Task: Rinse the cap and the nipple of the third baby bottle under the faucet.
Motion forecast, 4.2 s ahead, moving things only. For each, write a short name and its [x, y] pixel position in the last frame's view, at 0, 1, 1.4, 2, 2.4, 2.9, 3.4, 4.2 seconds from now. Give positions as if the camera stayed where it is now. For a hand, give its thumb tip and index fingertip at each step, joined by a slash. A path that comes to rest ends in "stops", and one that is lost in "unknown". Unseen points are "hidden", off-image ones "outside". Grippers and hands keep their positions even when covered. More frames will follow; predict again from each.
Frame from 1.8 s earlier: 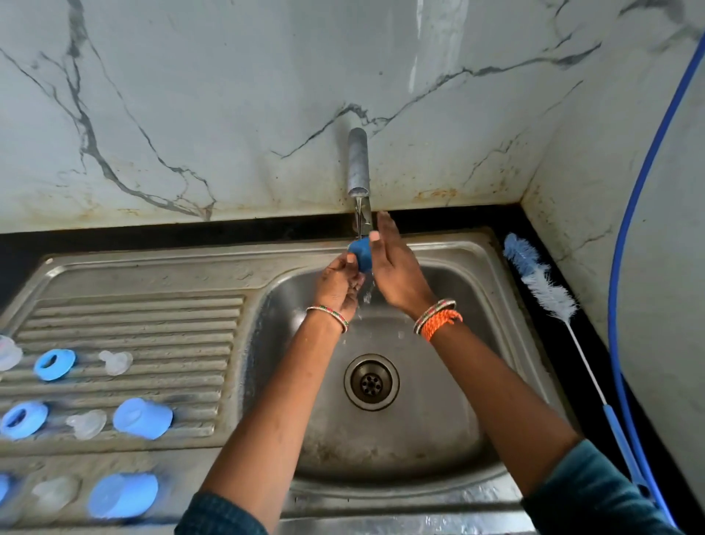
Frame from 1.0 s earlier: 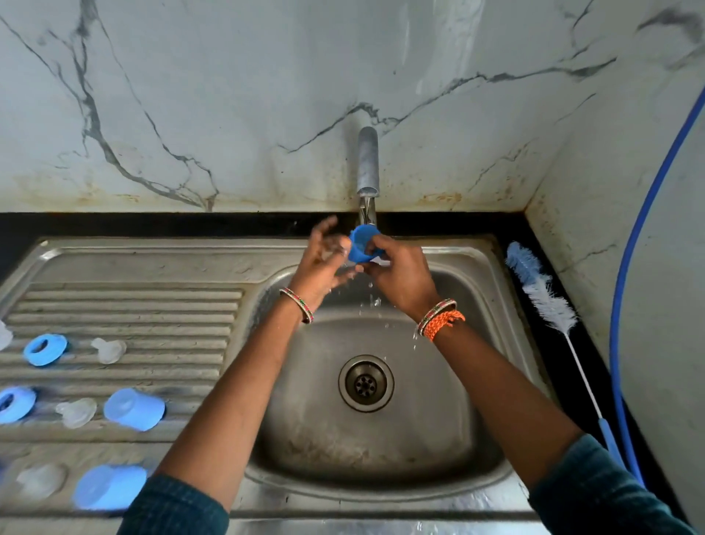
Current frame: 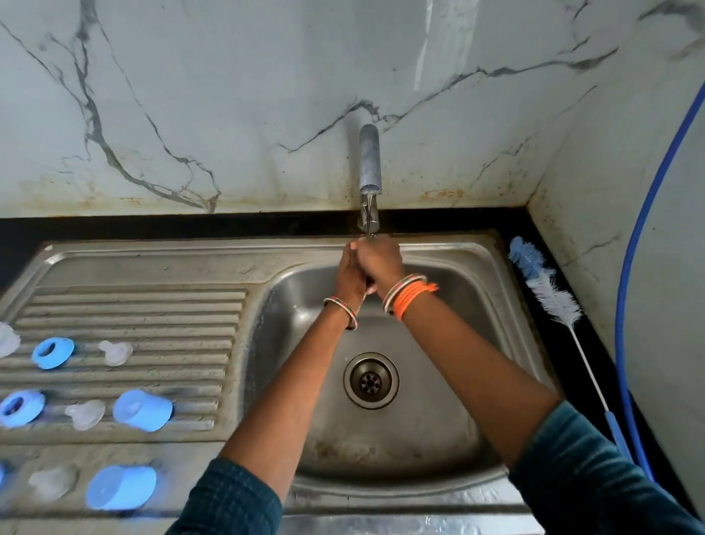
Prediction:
dark blue dome cap: [361, 245] [366, 237] [361, 238] [354, 275] [358, 259] [364, 258] [361, 268] [338, 289]
left hand: [362, 248]/[374, 250] [353, 238]/[372, 238] [342, 232]/[364, 253] [325, 285]/[336, 282] [336, 265]/[346, 269] [341, 278]/[355, 279] [328, 288]/[341, 290] [321, 276]/[329, 281]
right hand: [358, 242]/[354, 252] [357, 256]/[357, 260] [357, 256]/[358, 244] [347, 282]/[349, 270] [363, 243]/[345, 262] [350, 273]/[360, 243] [351, 281]/[361, 257] [334, 250]/[339, 273]

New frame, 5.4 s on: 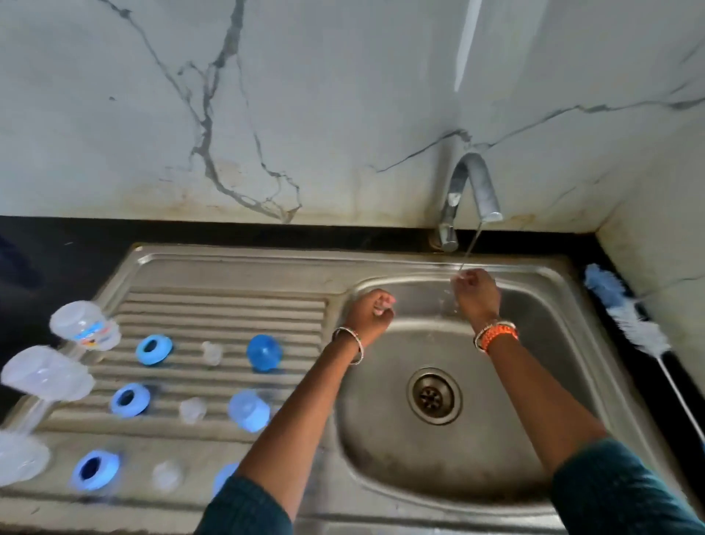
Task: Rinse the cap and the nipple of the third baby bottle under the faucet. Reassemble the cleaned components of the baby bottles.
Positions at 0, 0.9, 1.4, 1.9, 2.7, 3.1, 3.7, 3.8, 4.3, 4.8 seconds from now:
plain translucent baby bottle: [19, 457] [19, 457] [19, 457] [19, 457] outside outside [422, 338] [434, 404] [354, 376] [299, 455]
left hand: [387, 312]/[394, 305] [430, 264]/[432, 249] [439, 403]/[440, 348] [355, 408]/[380, 395] outside [3, 352]/outside [264, 355]/[277, 357] [265, 359]/[279, 362] [239, 384]/[256, 378] [171, 408]/[188, 407]
right hand: [452, 278]/[457, 281] [500, 241]/[509, 221] [476, 389]/[491, 350] [429, 405]/[416, 387] outside outside [413, 366]/[412, 359] [424, 399]/[456, 390] [366, 383]/[381, 402] [257, 484]/[304, 460]

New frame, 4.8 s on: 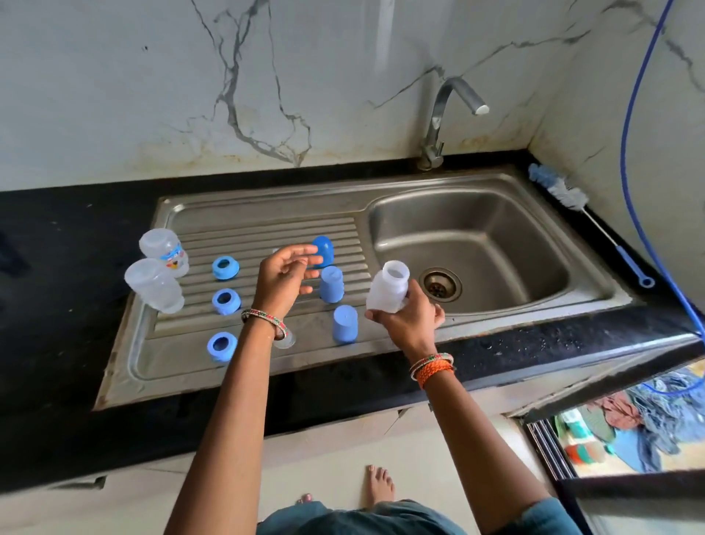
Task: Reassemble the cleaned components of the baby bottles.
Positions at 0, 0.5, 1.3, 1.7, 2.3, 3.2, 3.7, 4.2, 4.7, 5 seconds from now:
plain translucent baby bottle: [388, 288] [386, 306] stops
light blue screw ring: [222, 346] [222, 346] [235, 268] [430, 209] [379, 188] [270, 221] [385, 202] [392, 213] [363, 203] [352, 202]
clear silicone nipple: [285, 339] [285, 339] [285, 339] [285, 339] [293, 300] [309, 225] [482, 223] [426, 192] [386, 184] [359, 191]
left hand: [301, 260]/[317, 251] [220, 262]/[221, 249] [183, 276]/[192, 267] [312, 217]/[326, 212] [363, 196]/[371, 209] [266, 219]/[268, 213] [379, 197]/[388, 199] [385, 207]/[390, 206] [366, 202]/[368, 202] [347, 201]/[357, 196]
right hand: [365, 310]/[392, 290] [381, 316]/[440, 254] [220, 268]/[227, 255] [431, 217]/[434, 214] [371, 191]/[385, 183] [323, 217]/[310, 211] [495, 203]/[484, 198] [434, 202]/[429, 179] [379, 189]/[381, 190] [351, 190]/[351, 189]

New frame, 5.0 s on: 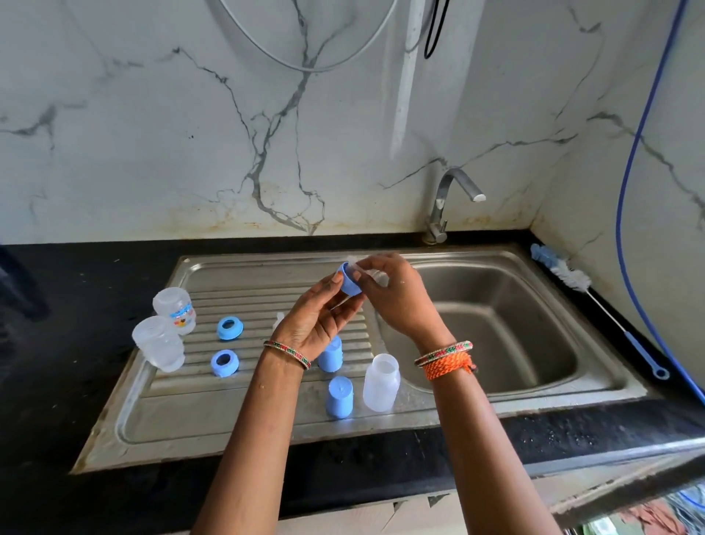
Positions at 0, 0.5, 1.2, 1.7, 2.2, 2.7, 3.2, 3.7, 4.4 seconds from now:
light blue screw ring: [350, 279] [350, 267] [333, 238] [334, 209] [331, 228] [331, 238] [337, 237] [326, 233] [316, 229]
clear silicone nipple: [359, 268] [349, 257] [334, 241] [334, 211] [331, 230] [333, 237] [336, 238] [326, 233] [318, 230]
left hand: [345, 279]/[356, 274] [341, 266]/[361, 262] [330, 234]/[333, 222] [324, 215]/[323, 205] [323, 227]/[324, 224] [317, 229]/[317, 234] [328, 240]/[330, 226] [316, 234]/[315, 217] [306, 227]/[307, 237]
right hand: [351, 268]/[352, 266] [355, 270]/[350, 264] [338, 256]/[340, 236] [335, 224]/[339, 209] [336, 237]/[333, 232] [332, 231]/[325, 227] [340, 237]/[328, 223] [328, 242]/[321, 221] [319, 223]/[313, 224]

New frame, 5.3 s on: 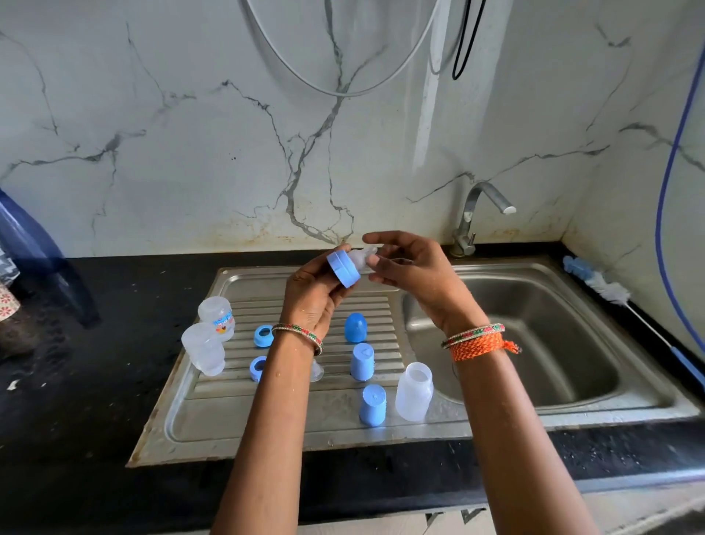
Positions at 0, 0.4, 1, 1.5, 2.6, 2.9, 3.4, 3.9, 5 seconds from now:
light blue screw ring: [344, 268] [357, 269] [420, 356] [417, 371] [420, 375] stops
clear silicone nipple: [362, 259] [372, 264] [426, 348] [422, 365] stops
light blue cylindrical cap: [373, 405] [373, 405] [373, 405] [373, 405] [373, 405] [373, 405] [373, 405] hidden [413, 282]
left hand: [353, 271]/[360, 255] [365, 274]/[370, 255] [420, 397]/[407, 338] [423, 394]/[409, 368] [423, 394]/[409, 367] [425, 397]/[409, 367] [429, 396]/[410, 366] [424, 397]/[413, 370] [338, 318]/[352, 310]
right hand: [368, 261]/[364, 243] [379, 259]/[375, 259] [425, 367]/[404, 344] [413, 380]/[409, 360] [416, 378]/[394, 311] [416, 386]/[398, 327] [421, 386]/[413, 362] [405, 380]/[428, 368] [424, 290]/[417, 276]

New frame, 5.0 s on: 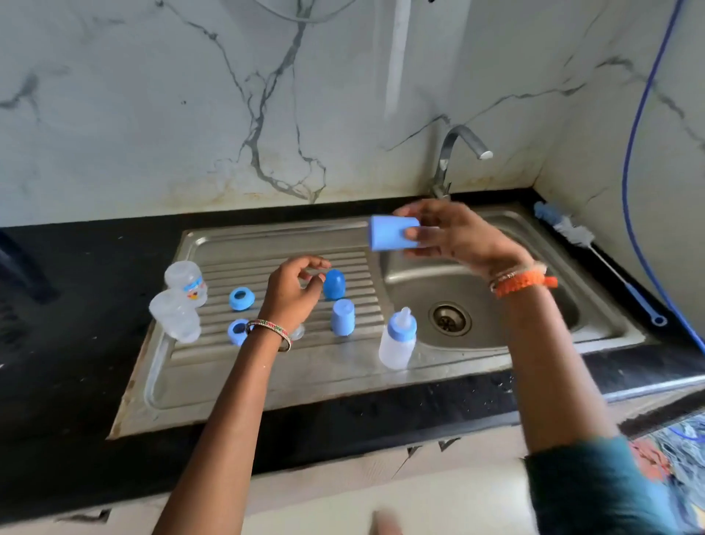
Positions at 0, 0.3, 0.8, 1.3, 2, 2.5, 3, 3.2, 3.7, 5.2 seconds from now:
plain translucent baby bottle: [397, 347] [397, 347] [402, 347] [398, 350] [398, 350] [401, 348] [366, 233] [352, 225] [332, 225] [283, 225]
light blue cylindrical cap: [393, 233] [472, 264] [442, 284] [410, 314] [405, 322] [407, 305] [367, 194] [353, 194] [331, 199] [287, 196]
left hand: [316, 276]/[330, 266] [372, 278]/[386, 270] [418, 337]/[402, 301] [407, 341]/[397, 317] [409, 339]/[395, 314] [411, 326]/[396, 308] [358, 220]/[345, 202] [306, 228]/[311, 215] [296, 238]/[303, 229] [118, 298]/[131, 285]
right hand: [403, 242]/[395, 227] [475, 263]/[473, 256] [444, 286]/[446, 268] [409, 314]/[400, 294] [406, 312]/[396, 292] [403, 316]/[395, 270] [358, 249]/[375, 217] [343, 239]/[358, 215] [327, 237]/[339, 215] [154, 300]/[198, 272]

